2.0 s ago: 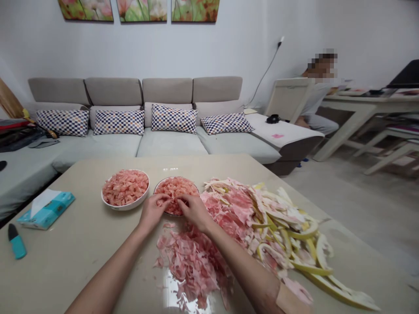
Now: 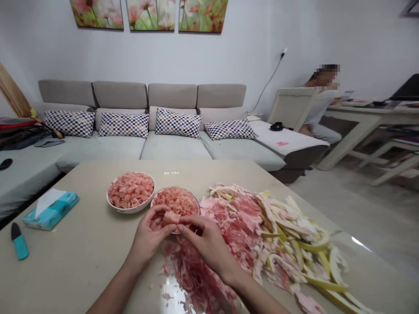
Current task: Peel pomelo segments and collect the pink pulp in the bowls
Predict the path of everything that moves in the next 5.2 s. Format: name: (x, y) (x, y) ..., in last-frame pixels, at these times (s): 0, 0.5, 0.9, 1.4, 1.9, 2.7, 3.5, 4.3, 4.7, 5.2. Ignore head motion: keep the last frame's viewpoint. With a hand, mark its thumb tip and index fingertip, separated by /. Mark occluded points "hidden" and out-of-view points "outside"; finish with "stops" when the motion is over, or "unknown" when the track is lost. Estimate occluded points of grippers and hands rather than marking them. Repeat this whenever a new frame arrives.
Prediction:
pink pomelo segment: (172, 217) (175, 220) (178, 223) (175, 222) (178, 225) (178, 226) (180, 231) (178, 235) (177, 230) (179, 234)
left hand: (176, 225)/(168, 210) (179, 227)/(172, 214) (180, 230)/(175, 216) (177, 228)/(172, 216) (181, 233)/(174, 219) (180, 230)/(174, 215) (181, 237)/(180, 221) (180, 238)/(177, 237) (183, 243)/(178, 218) (181, 232)/(181, 225)
right hand: (180, 225)/(175, 222) (180, 224)/(176, 226) (184, 228)/(181, 232) (180, 227)/(176, 227) (184, 232)/(182, 234) (191, 225)/(184, 230) (190, 234)/(186, 241) (190, 239)/(185, 245) (185, 233)/(180, 239) (186, 239)/(183, 244)

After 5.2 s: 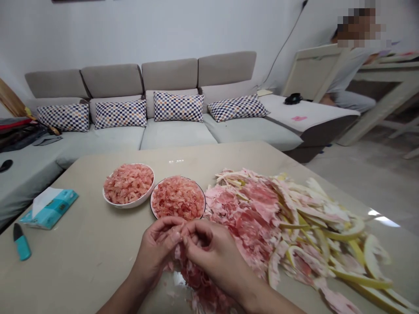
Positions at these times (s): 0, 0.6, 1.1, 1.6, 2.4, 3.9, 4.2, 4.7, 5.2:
pink pomelo segment: (178, 235) (172, 228) (174, 227) (175, 220) (166, 218) (161, 214) (159, 214) (157, 213) (155, 219)
left hand: (180, 233)/(181, 223) (167, 220)/(173, 212) (172, 222)/(174, 205) (178, 227)/(175, 206) (170, 219)/(170, 208) (165, 212)/(168, 202) (164, 212)/(165, 201) (160, 211)/(162, 202) (161, 215)/(165, 212)
right hand: (186, 242)/(183, 248) (179, 233)/(176, 238) (184, 236)/(179, 241) (177, 231)/(178, 222) (183, 213)/(178, 215) (169, 213)/(162, 216) (176, 205)/(168, 206) (173, 202)/(169, 202) (171, 214)/(163, 218)

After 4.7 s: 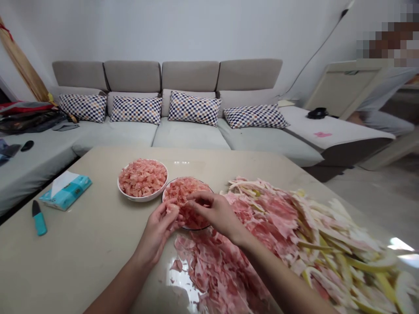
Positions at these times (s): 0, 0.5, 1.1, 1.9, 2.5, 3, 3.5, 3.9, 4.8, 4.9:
pink pomelo segment: (173, 210) (171, 216) (177, 223) (188, 224) (191, 227) (189, 232) (185, 237) (195, 232) (198, 238) (197, 235)
left hand: (178, 209)/(178, 200) (177, 213)/(181, 210) (186, 222)/(189, 223) (188, 224)/(195, 205) (197, 233)/(194, 207) (193, 238)/(203, 224) unknown
right hand: (190, 202)/(186, 201) (187, 213)/(179, 216) (195, 195)/(188, 193) (208, 212)/(200, 210) (204, 228)/(195, 227) (201, 232)/(194, 233) (200, 242)/(190, 242) (234, 251)/(241, 271) (209, 247)/(197, 233) (208, 243)/(196, 231)

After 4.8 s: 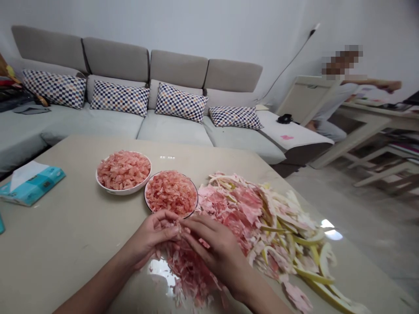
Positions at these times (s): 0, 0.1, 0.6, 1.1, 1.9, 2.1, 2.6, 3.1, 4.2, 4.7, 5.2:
pink pomelo segment: (177, 227) (176, 224) (169, 211) (162, 212) (160, 208) (159, 208) (163, 207) (164, 211) (162, 203) stops
left hand: (180, 228)/(179, 222) (178, 225)/(177, 220) (167, 212)/(171, 202) (164, 209)/(167, 201) (160, 203)/(164, 196) (160, 203)/(163, 196) (163, 205)/(165, 199) (165, 208)/(165, 204) (158, 199)/(169, 202) (166, 204)/(166, 203) (169, 207)/(167, 204)
right hand: (187, 235)/(177, 222) (186, 231)/(175, 221) (176, 204)/(169, 206) (165, 205)/(164, 205) (171, 190)/(168, 192) (177, 185)/(169, 181) (166, 209)/(162, 197) (172, 194)/(168, 202) (169, 204)/(163, 197) (167, 200)/(165, 201) (168, 200)/(168, 204)

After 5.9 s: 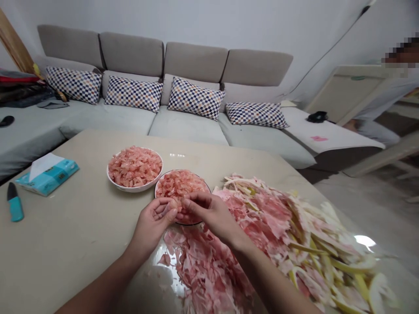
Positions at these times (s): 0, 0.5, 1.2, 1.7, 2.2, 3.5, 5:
left hand: (177, 209)/(175, 203) (173, 206)/(170, 198) (172, 203)/(168, 197) (174, 205)/(172, 198) (175, 207)/(174, 201) (178, 208)/(174, 202) (175, 208)/(171, 198)
right hand: (183, 200)/(183, 205) (187, 198)/(185, 199) (197, 191)/(183, 183) (176, 210)/(177, 194) (186, 198)/(184, 204) (186, 198)/(183, 203) (191, 205)/(184, 206)

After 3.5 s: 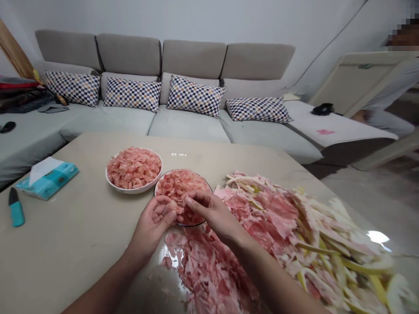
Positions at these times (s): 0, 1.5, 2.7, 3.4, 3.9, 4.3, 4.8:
pink pomelo segment: (173, 208) (174, 207) (166, 208) (157, 198) (161, 198) (175, 208) (175, 208)
left hand: (177, 209)/(173, 203) (173, 209)/(170, 199) (177, 209)/(174, 205) (161, 198)/(160, 193) (165, 201)/(164, 194) (179, 213)/(176, 202) (176, 209)/(172, 202)
right hand: (184, 199)/(182, 204) (190, 205)/(183, 207) unknown

